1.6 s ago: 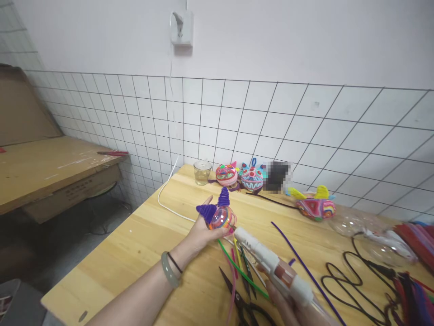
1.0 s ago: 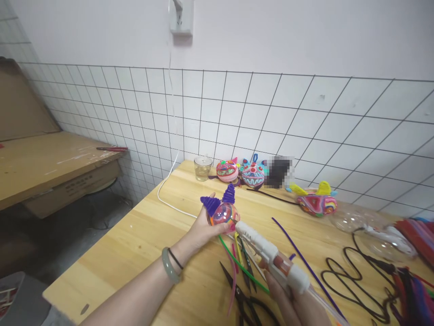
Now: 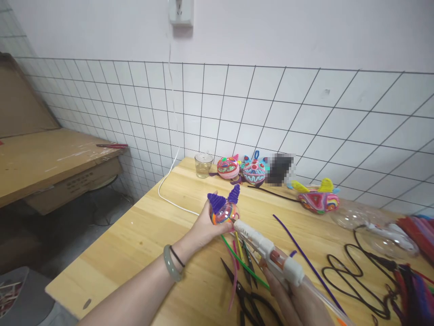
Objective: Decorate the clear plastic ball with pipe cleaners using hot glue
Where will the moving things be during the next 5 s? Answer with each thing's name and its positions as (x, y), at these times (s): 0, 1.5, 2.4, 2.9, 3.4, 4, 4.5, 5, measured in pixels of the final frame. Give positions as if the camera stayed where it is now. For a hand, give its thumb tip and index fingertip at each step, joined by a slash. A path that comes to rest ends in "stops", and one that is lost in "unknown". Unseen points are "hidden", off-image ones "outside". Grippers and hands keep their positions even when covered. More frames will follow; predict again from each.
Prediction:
clear plastic ball with purple pipe-cleaner ears: (224, 212) (224, 212) (224, 212) (225, 212) (225, 213) (223, 210) (218, 206) (217, 205)
white hot glue gun: (273, 254) (275, 253) (282, 254) (276, 252) (281, 251) (292, 235) (283, 231) (286, 232)
green pipe cleaner: (252, 273) (252, 273) (252, 273) (252, 273) (252, 273) (252, 273) (252, 273) (220, 237)
left hand: (236, 225)/(225, 203) (235, 225)/(221, 195) (234, 224)/(225, 205) (236, 226)/(226, 206) (236, 226)/(226, 204) (231, 220)/(222, 202) (226, 212)/(216, 196) (225, 211)/(215, 197)
right hand: (269, 277)/(265, 251) (266, 273)/(261, 254) (273, 279)/(267, 255) (269, 280)/(266, 251) (269, 276)/(266, 265) (283, 235)/(284, 247) (273, 241)/(274, 245) (228, 237)/(228, 249)

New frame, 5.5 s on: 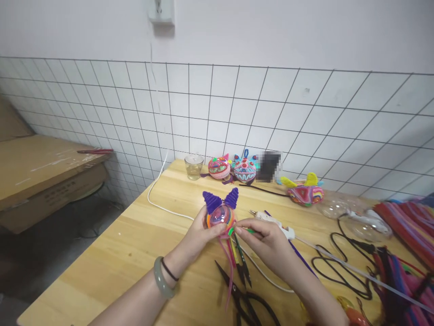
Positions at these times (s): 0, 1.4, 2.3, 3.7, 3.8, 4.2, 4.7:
clear plastic ball with purple pipe-cleaner ears: (220, 216) (223, 223) (225, 224) (228, 230) stops
green pipe cleaner: (250, 231) (228, 231) (244, 227) (241, 231) (241, 232) (224, 232) (222, 233)
left hand: (227, 224)/(223, 206) (233, 229)/(230, 209) (225, 220)/(226, 206) (233, 233)/(234, 213) stops
right hand: (235, 229)/(229, 234) (241, 231)/(233, 226) (242, 224)/(240, 228) (238, 230)/(236, 235) (238, 230)/(235, 235) (238, 231)/(232, 233) (237, 232)/(230, 233)

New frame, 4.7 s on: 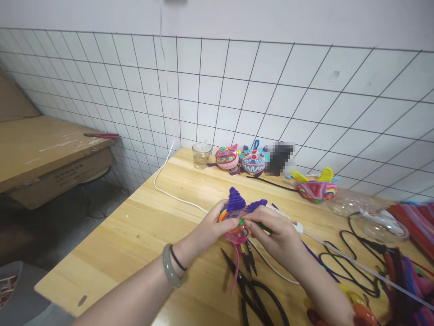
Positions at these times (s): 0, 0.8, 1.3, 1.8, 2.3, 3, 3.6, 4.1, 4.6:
clear plastic ball with purple pipe-cleaner ears: (236, 220) (233, 221) (233, 221) (232, 220) (232, 221) (230, 218) (226, 215) (226, 211) (228, 211)
green pipe cleaner: (242, 223) (319, 266) (314, 265) (317, 267) (317, 268) (312, 266) (301, 264) (304, 262) (306, 260)
left hand: (242, 220)/(243, 202) (240, 224)/(240, 204) (241, 223)/(240, 205) (239, 220)/(238, 203) (239, 222)/(237, 204) (236, 219)/(234, 203) (232, 215)/(226, 200) (231, 209)/(225, 197) (233, 210)/(226, 197)
right hand: (248, 222)/(241, 223) (244, 224)/(238, 225) (243, 223)/(237, 225) (243, 223)/(237, 222) (244, 222)/(237, 222) (242, 219)/(239, 223) (239, 218)/(236, 222) (240, 215)/(232, 213) (243, 214)/(234, 211)

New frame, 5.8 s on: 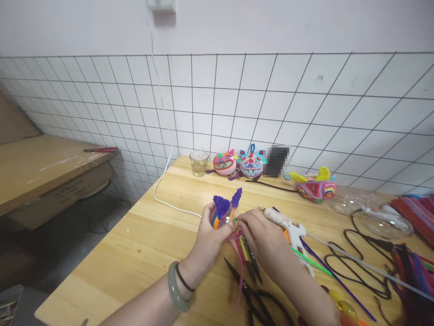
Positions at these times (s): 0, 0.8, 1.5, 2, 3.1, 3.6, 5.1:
green pipe cleaner: (305, 258) (307, 266) (231, 217) (232, 217) (231, 221) stops
right hand: (242, 221)/(236, 227) (240, 225)/(232, 229) (239, 226)/(228, 226) (240, 226)/(228, 222) (237, 225)/(230, 229) stops

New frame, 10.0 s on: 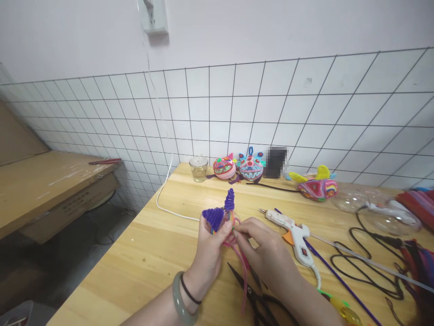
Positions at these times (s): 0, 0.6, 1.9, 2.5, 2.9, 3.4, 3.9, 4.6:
green pipe cleaner: (323, 293) (323, 294) (231, 227) (326, 295) (326, 295) (230, 226) (230, 226) (237, 222)
left hand: (231, 221)/(224, 214) (231, 222)/(222, 214) (221, 216)/(220, 214) (231, 222)/(222, 214) (232, 221)/(222, 215) (223, 216)/(220, 213) (227, 218)/(219, 212) (211, 209)/(229, 205)
right hand: (239, 233)/(232, 237) (238, 234)/(231, 238) (238, 232)/(233, 237) (238, 232)/(232, 237) (238, 233)/(232, 237) (239, 232)/(233, 236) (238, 231)/(233, 238) (244, 225)/(242, 233)

